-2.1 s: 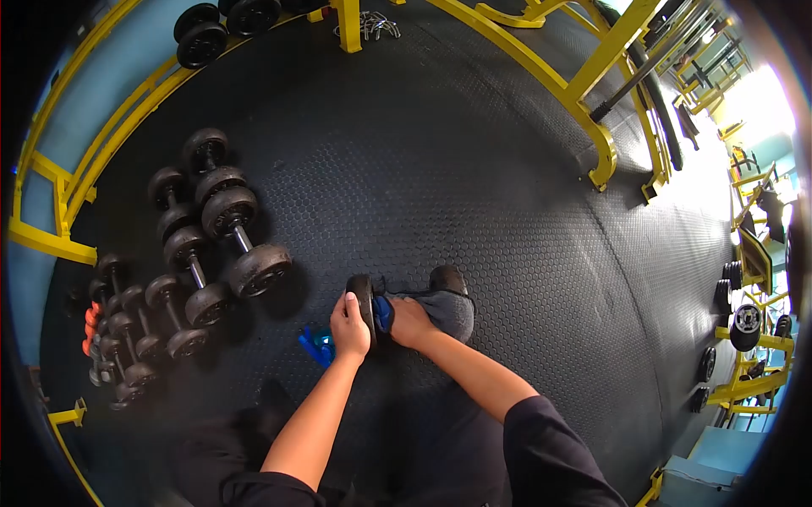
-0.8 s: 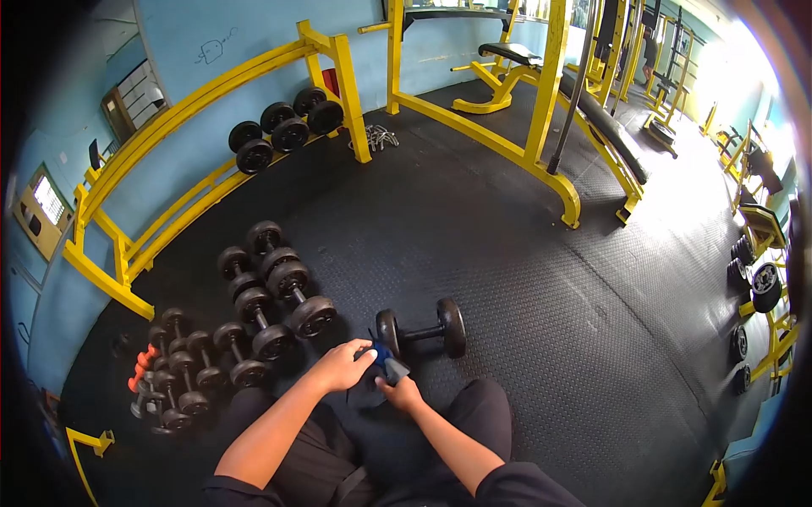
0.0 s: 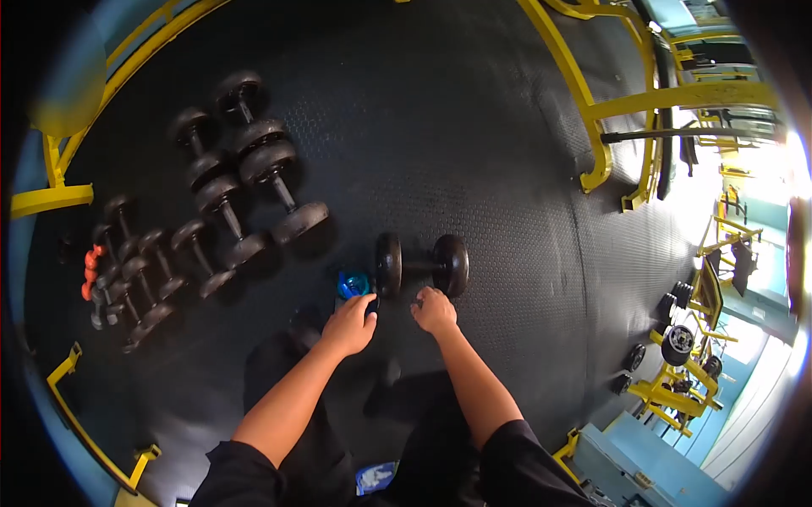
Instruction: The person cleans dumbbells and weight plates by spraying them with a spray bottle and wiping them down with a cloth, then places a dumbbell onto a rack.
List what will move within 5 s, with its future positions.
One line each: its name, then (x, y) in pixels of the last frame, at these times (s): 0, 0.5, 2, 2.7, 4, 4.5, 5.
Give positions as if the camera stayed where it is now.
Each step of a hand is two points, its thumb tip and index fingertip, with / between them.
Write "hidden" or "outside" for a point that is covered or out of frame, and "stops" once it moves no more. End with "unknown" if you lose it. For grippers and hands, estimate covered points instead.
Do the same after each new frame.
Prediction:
black dumbbell: (421, 266) (421, 270) outside outside outside stops
left hand: (372, 315)/(371, 295) (340, 341)/(334, 326) (75, 87)/(76, 105) outside/(170, 12) (187, 125)/(189, 146) (228, 301)/(235, 306) unknown
right hand: (414, 309)/(422, 298) (409, 283)/(410, 274) outside outside outside outside outside

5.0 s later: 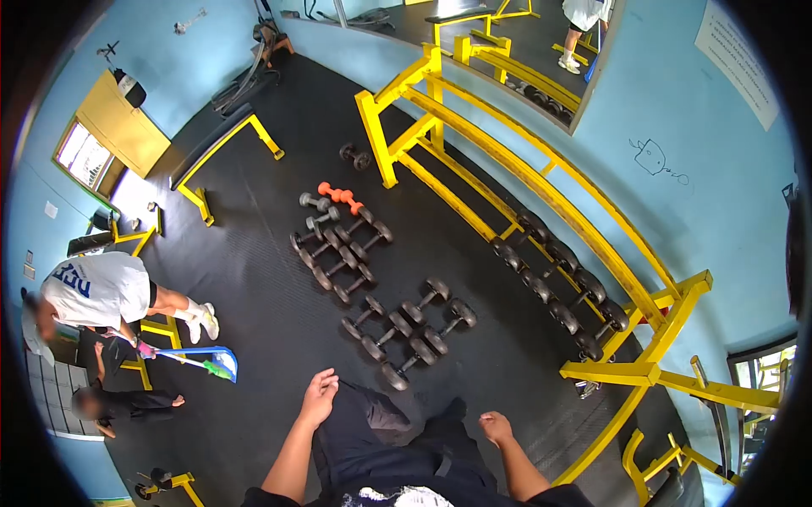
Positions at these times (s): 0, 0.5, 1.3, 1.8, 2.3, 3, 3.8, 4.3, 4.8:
black dumbbell: (409, 364) (409, 364) (409, 364) (409, 364) (408, 367) (415, 380) (426, 396) (433, 391) (440, 386)
left hand: (335, 385)/(332, 372) (307, 347)/(312, 337) (359, 352)/(367, 345) (367, 383)/(381, 371) (395, 359)/(395, 357) (393, 374)/(398, 374) (422, 394)/(413, 387) (427, 384)/(430, 374) (431, 379)/(435, 371)
right hand: (479, 421)/(481, 417) (411, 418)/(415, 416) (372, 400)/(388, 400) (381, 383)/(398, 374) (386, 385)/(403, 382) (389, 396)/(406, 396) (428, 411)/(430, 408) (447, 404)/(444, 398) (455, 400)/(449, 395)

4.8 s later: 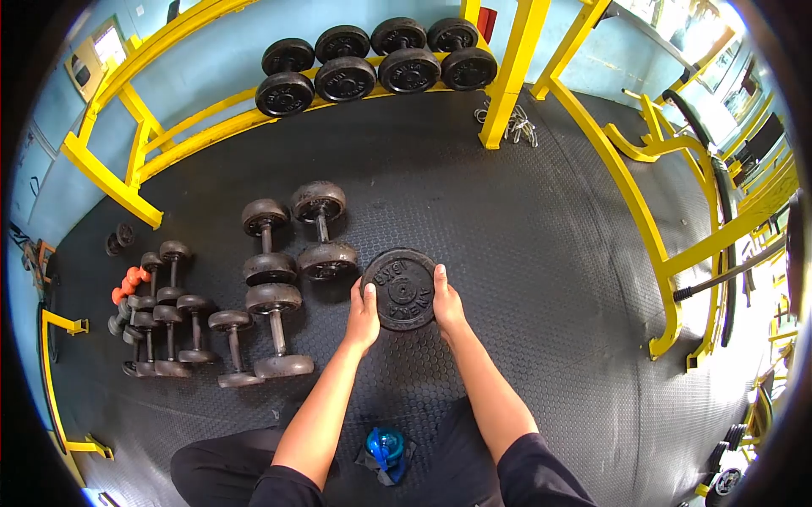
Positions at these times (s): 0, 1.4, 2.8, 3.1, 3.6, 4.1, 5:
black dumbbell: (402, 289) (453, 400) (447, 396) stops
blue spray bottle: (384, 446) (384, 446) (354, 468) (363, 492) (380, 463) (372, 450) (372, 388)
gray and blue cloth: (379, 465) hidden (383, 467) (393, 487) (403, 495) (477, 477) (474, 443)
left hand: (369, 284)/(366, 276) (425, 404)/(407, 384) (367, 455)/(366, 437) (393, 481)/(393, 462) (407, 453)/(402, 436) (390, 450)/(392, 427) (376, 408)/(375, 369)
right hand: (441, 267)/(430, 285) (496, 401)/(472, 397) (388, 466)/(389, 456) (383, 481)/(384, 470) (394, 493)/(416, 488) (538, 491)/(523, 478) (463, 448)/(471, 444)

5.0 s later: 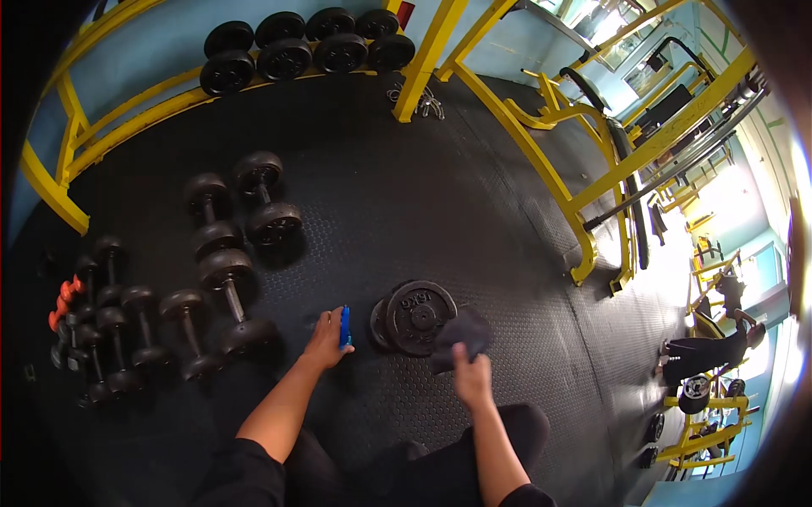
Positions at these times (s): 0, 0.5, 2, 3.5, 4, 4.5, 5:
gray and blue cloth: (462, 338) (448, 396) (415, 299) (441, 332) (423, 283) (403, 320) (451, 323)
left hand: (352, 350)/(343, 309) (431, 392)/(442, 350) (380, 312)/(387, 309) (365, 297)/(384, 303) (350, 296)/(371, 302) (343, 301)/(351, 302) (425, 369)/(431, 332)
right hand: (454, 346)/(456, 348) (459, 402)/(447, 389) (390, 351)/(398, 320) (451, 328)/(463, 319) (372, 302)/(392, 296) (419, 355)/(398, 342) (497, 316)/(498, 306)

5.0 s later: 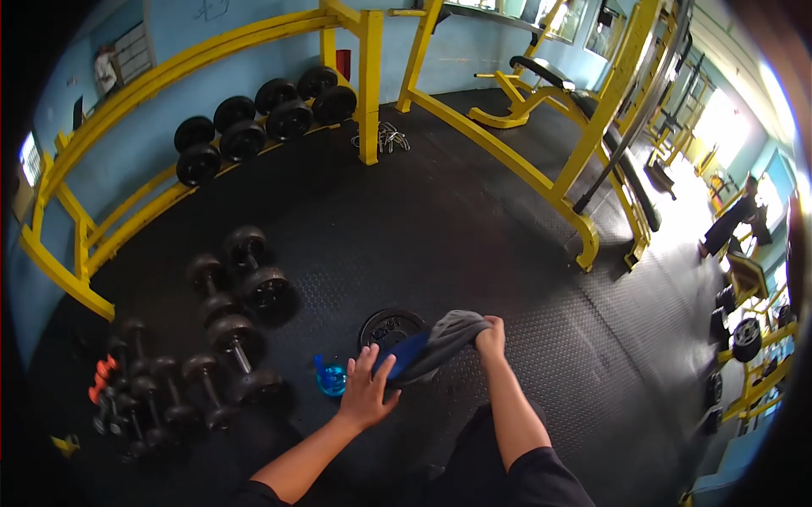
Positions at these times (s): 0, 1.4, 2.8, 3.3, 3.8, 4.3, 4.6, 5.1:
black dumbbell: (391, 340) (391, 276) (412, 417) (401, 408) (395, 388) (384, 362) stops
gray and blue cloth: (438, 345) (459, 320) (461, 323) (479, 333) (479, 325) (455, 326) (445, 323) (440, 315)
left hand: (398, 393)/(390, 357) (406, 316)/(396, 295) (410, 438)/(402, 410) (417, 459)/(417, 434) (408, 376)/(404, 355) (406, 327)/(392, 328) (393, 321)/(386, 317) (344, 393)/(313, 355)
right hand: (484, 328)/(483, 318) (469, 317)/(469, 304) (479, 311)/(482, 298) (495, 315)/(498, 305) (491, 313)/(495, 301) (473, 319)/(474, 303) (464, 316)/(465, 303) (454, 305)/(456, 299)

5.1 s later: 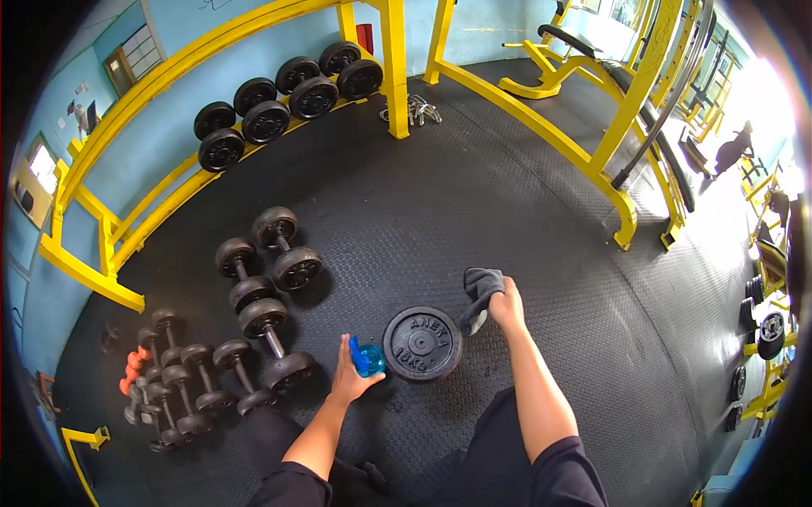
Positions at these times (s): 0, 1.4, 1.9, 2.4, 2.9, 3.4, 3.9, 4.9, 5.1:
gray and blue cloth: (480, 295) (499, 294) (507, 309) (489, 383) (431, 360) (417, 333) (409, 332) (427, 362) (418, 331)
left hand: (380, 376)/(348, 338) (367, 346)/(352, 326) (366, 359)/(334, 331) (415, 372)/(400, 331) (387, 346)/(377, 328) (358, 322)/(386, 323) (357, 324)/(380, 319) (360, 327)/(363, 319) (350, 325)/(355, 314)
right hand: (494, 285)/(496, 279) (515, 283)/(516, 272) (512, 296)/(526, 263) (496, 394)/(472, 350) (409, 385)/(450, 340) (397, 383)/(392, 341) (382, 366)/(366, 332) (385, 306)/(409, 308) (370, 347)/(381, 333)

